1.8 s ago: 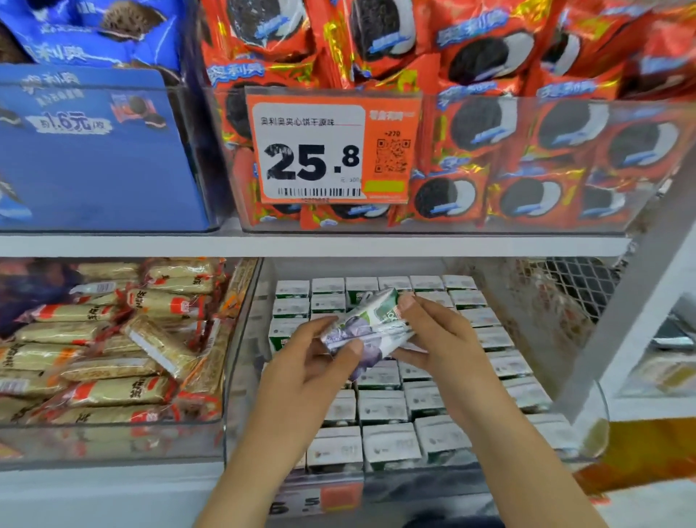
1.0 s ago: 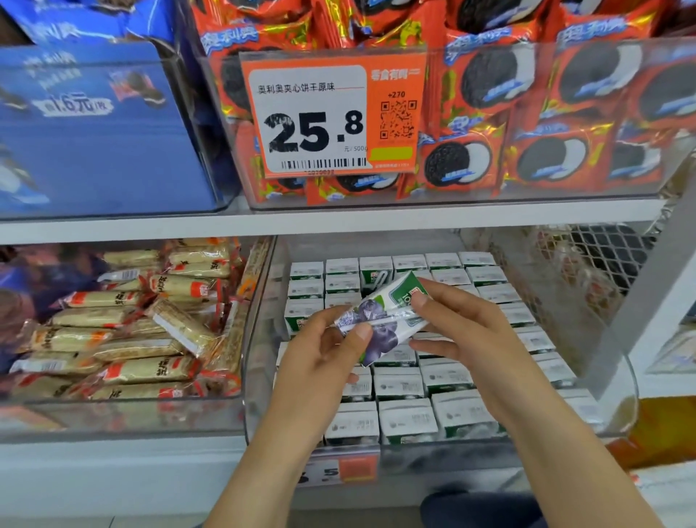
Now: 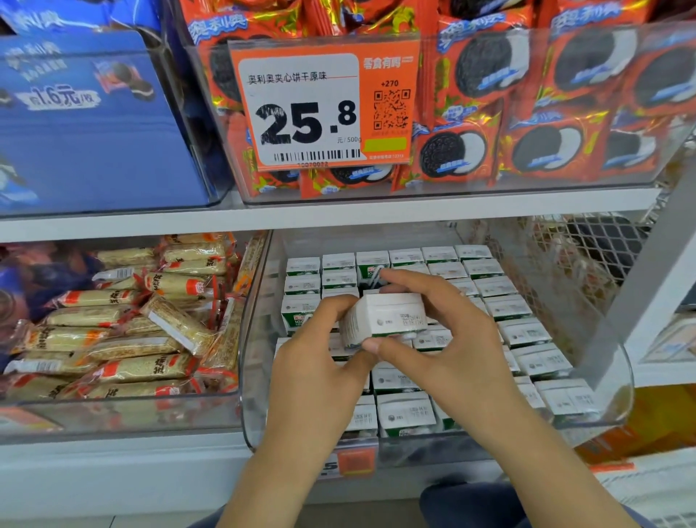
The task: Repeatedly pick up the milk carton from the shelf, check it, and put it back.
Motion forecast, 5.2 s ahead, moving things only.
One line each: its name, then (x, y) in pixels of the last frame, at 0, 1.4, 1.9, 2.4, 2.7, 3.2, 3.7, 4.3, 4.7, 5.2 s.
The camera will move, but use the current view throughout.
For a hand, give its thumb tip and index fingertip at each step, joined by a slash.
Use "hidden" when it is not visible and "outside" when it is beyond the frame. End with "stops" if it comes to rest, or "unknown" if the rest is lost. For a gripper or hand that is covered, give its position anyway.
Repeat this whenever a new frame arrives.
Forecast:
small white, green and purple carton: (383, 317) (369, 321) (372, 323) (392, 293) (386, 302) (377, 304) (397, 305) (393, 321) (406, 260) (373, 259)
left hand: (374, 343)/(369, 301) (374, 316)/(378, 294) (346, 298)/(395, 312) (371, 322)/(379, 280) (374, 324)/(374, 283) (366, 316)/(366, 281) (386, 323)/(392, 312) (360, 347)/(380, 292) (367, 341)/(341, 302) (365, 344)/(343, 302)
right hand: (365, 341)/(376, 272) (387, 322)/(376, 280) (398, 303)/(380, 282) (430, 274)/(407, 284) (425, 271)/(397, 296) (424, 275)/(395, 295) (419, 288)/(413, 272) (417, 295)/(405, 300) (416, 257)/(425, 229) (372, 252)/(363, 225)

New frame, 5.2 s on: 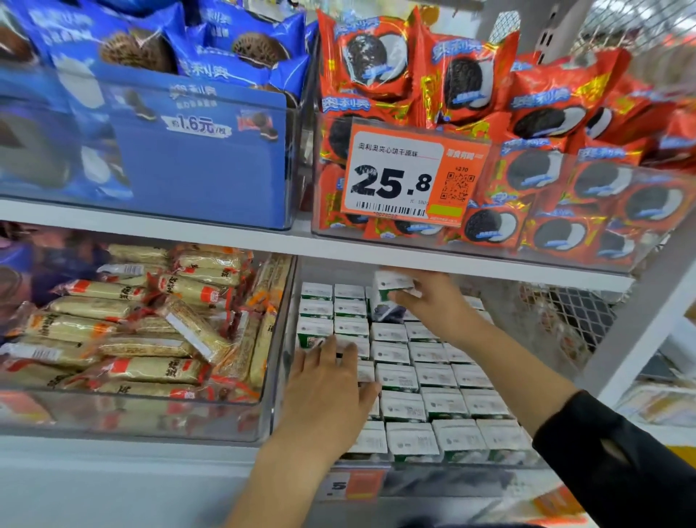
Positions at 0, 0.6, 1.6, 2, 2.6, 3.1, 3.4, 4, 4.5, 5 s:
small white, green and purple carton: (390, 296) (380, 313) stops
small white, green and purple carton: (378, 294) (378, 294) (377, 291) (408, 312) (410, 357) (410, 366) (398, 344) (419, 348) (387, 331) (400, 344)
left hand: (377, 373)/(356, 331) (377, 373)/(354, 332) (368, 366)/(353, 332) (377, 341)/(362, 302) (433, 375)/(425, 332) (433, 395)/(427, 334) (432, 370)/(408, 326) (438, 390)/(426, 335) (401, 359)/(390, 322) (400, 377)/(381, 310)
right hand: (389, 290)/(382, 264) (386, 305)/(372, 299) (382, 285)/(385, 272) (429, 297)/(431, 282) (439, 340)/(426, 335) (435, 335)/(420, 339) (446, 331)/(413, 320) (408, 372)/(422, 323) (407, 384)/(406, 328) (406, 380)/(435, 320)

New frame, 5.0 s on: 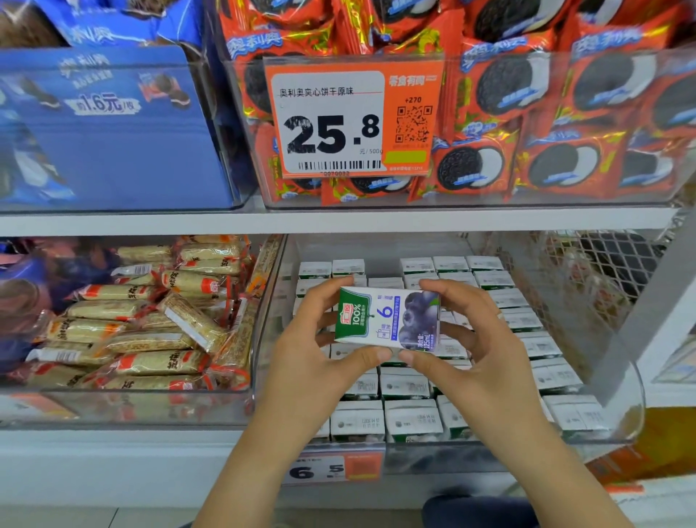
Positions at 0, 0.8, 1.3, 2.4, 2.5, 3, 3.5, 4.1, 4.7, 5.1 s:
small white, green and purple carton: (387, 318) (427, 321) (403, 324) (393, 257) (388, 257) (381, 266) stops
small white, green and purple carton: (418, 265) (418, 265) (418, 265) (418, 265) (418, 265) (418, 265) (418, 265) (413, 265) (424, 254) (425, 314)
left hand: (389, 353)/(359, 283) (411, 354)/(399, 302) (382, 315)/(388, 304) (375, 355)/(338, 307) (375, 354)/(339, 308) (376, 354)/(339, 306) (375, 354)/(340, 305) (376, 354)/(340, 305) (377, 355)/(342, 304) (364, 313)/(362, 274)
right hand: (396, 356)/(419, 288) (403, 336)/(436, 267) (440, 308)/(398, 331) (390, 271)/(399, 243) (384, 271)/(391, 249) (402, 259)/(396, 260) (420, 263)/(413, 251) (405, 261)/(417, 251) (452, 228)/(446, 216) (456, 277)/(451, 280)

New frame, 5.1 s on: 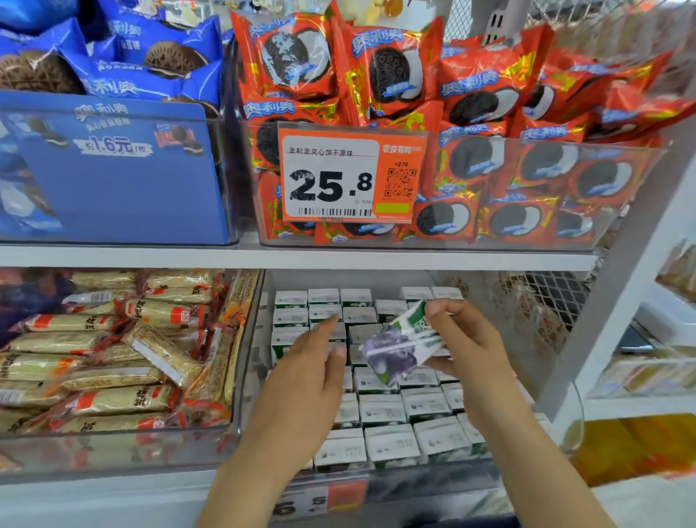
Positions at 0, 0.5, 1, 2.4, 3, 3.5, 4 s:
small white, green and purple carton: (402, 343) (389, 370) (380, 363) (381, 364) (390, 353) (387, 350) (377, 349)
left hand: (347, 343)/(343, 305) (425, 410)/(403, 336) (403, 392)/(380, 334) (399, 377)/(363, 325) (407, 390)/(389, 346) (361, 362)/(375, 349) (376, 380)/(373, 338)
right hand: (429, 309)/(424, 312) (403, 332)/(395, 337) (418, 326)/(389, 322) (381, 356)/(374, 332) (405, 338)/(399, 332) (405, 341)/(388, 334) (380, 365)/(387, 322)

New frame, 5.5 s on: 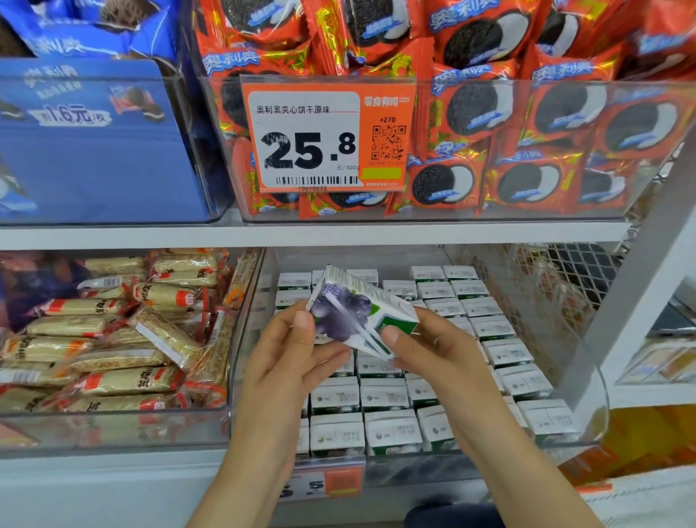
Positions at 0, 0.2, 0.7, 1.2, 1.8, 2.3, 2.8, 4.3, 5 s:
small white, green and purple carton: (361, 312) (369, 321) (387, 329) (428, 260) (410, 260) (397, 271) (395, 278) stops
small white, green and purple carton: (400, 288) (400, 288) (400, 288) (400, 288) (400, 288) (400, 288) (400, 288) (385, 355) (368, 346)
left hand: (306, 320)/(322, 308) (318, 321)/(327, 297) (363, 346)/(350, 311) (364, 367)/(339, 321) (364, 368)/(340, 321) (364, 367)/(339, 321) (365, 366)/(340, 321) (349, 338)/(361, 324) (354, 330)/(368, 328)
right hand: (375, 334)/(376, 308) (390, 322)/(384, 310) (416, 328)/(406, 308) (423, 262)/(439, 232) (407, 260)/(412, 232) (394, 274)/(387, 256) (397, 294)/(393, 281) (393, 316)/(388, 320) (402, 322)/(378, 317)

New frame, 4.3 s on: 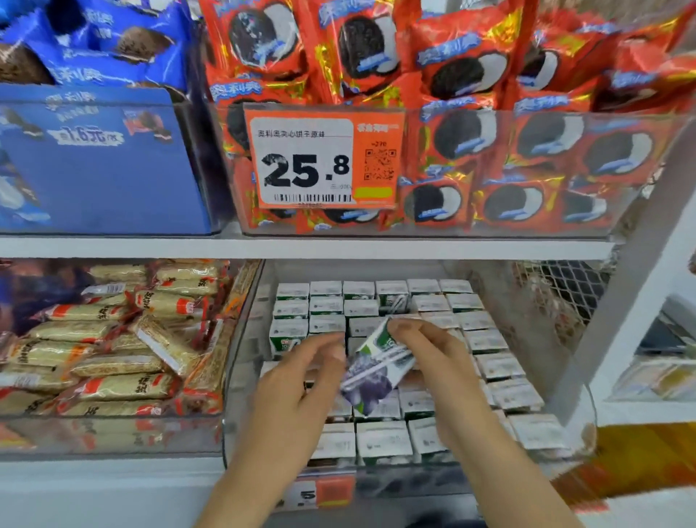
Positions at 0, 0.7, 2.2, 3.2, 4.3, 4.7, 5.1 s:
small white, green and purple carton: (377, 366) (360, 357) (357, 350) (344, 361) (385, 357) (390, 340) (378, 334)
left hand: (341, 349)/(354, 335) (346, 340)/(360, 339) (386, 370)/(368, 330) (336, 344)/(335, 318) (346, 370)/(370, 351) (344, 350)/(353, 332) (369, 358)/(350, 312)
right hand: (386, 328)/(381, 331) (393, 334)/(371, 329) (403, 318)/(372, 322) (342, 372)/(345, 347) (352, 371)/(385, 321) (382, 329)/(407, 315) (417, 319)/(389, 338)

